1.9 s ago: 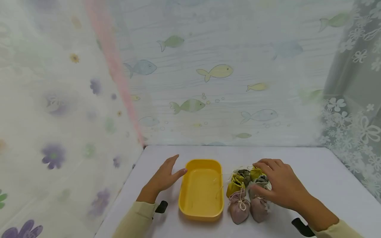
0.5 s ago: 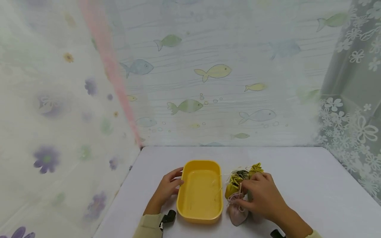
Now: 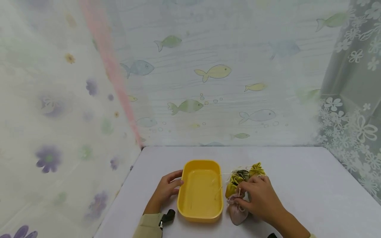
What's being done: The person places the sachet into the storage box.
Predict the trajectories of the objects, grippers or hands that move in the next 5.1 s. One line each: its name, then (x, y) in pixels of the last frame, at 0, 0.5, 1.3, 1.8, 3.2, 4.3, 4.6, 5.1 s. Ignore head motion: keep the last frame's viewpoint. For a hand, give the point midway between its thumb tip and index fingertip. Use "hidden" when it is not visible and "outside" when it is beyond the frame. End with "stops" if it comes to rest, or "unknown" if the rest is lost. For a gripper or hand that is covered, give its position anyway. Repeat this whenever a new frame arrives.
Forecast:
pink drawstring sachet: (238, 212) (238, 211) (232, 201) (228, 196) (204, 180) (199, 176) stops
right hand: (234, 198) (234, 197) (232, 188) (225, 181) (201, 170) (197, 165) (197, 165) (200, 165)

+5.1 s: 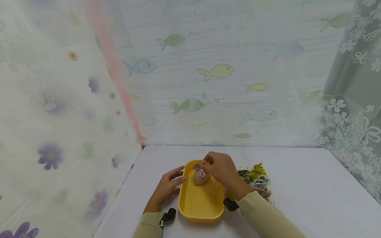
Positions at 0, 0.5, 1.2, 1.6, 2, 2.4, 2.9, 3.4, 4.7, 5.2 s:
pink drawstring sachet: (264, 195) (264, 195) (264, 195) (264, 195) (264, 195) (264, 195) (264, 195) (258, 208) (257, 207) (252, 204)
right hand: (201, 165) (208, 168) (223, 173) (231, 178) (241, 183) (246, 188) (255, 190) (257, 193) (256, 191) (253, 189)

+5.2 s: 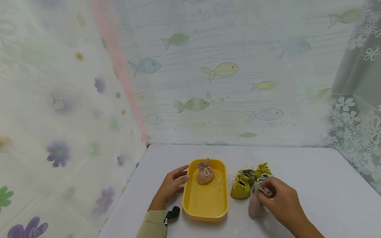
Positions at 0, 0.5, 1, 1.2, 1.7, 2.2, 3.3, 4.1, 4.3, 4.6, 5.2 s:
pink drawstring sachet: (257, 204) (253, 201) (249, 198) (246, 197) (241, 192) (235, 187) (223, 174) (219, 173) (218, 173) (217, 174) (217, 177)
right hand: (258, 189) (255, 186) (248, 183) (245, 182) (240, 176) (234, 171) (220, 161) (215, 161) (215, 161) (214, 162) (213, 165)

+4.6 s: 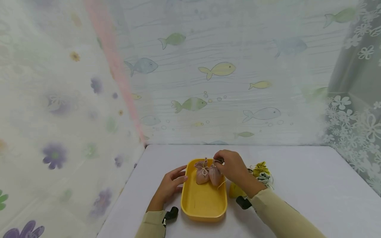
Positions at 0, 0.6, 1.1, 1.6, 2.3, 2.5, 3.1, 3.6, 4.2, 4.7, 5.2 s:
right hand: (212, 162) (211, 165) (212, 166) (213, 166) (219, 165) (222, 166) (232, 169) (234, 175) (235, 179) stops

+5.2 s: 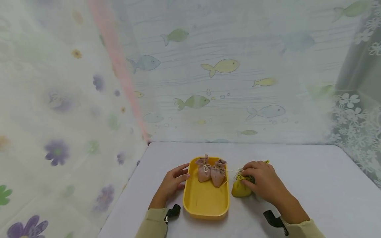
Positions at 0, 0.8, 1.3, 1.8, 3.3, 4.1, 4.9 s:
yellow drawstring sachet: (241, 186) (239, 186) (239, 186) (239, 184) (214, 182) (205, 182) (201, 185)
right hand: (238, 180) (238, 178) (238, 178) (234, 175) (211, 174) (200, 174) (197, 177)

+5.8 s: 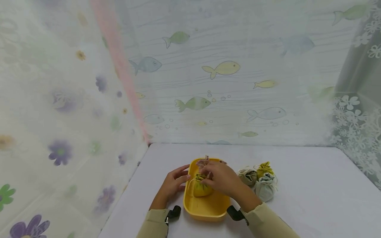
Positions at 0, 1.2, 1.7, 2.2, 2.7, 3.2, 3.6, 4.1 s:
right hand: (199, 179) (231, 180) (252, 175) (261, 175) (262, 179) stops

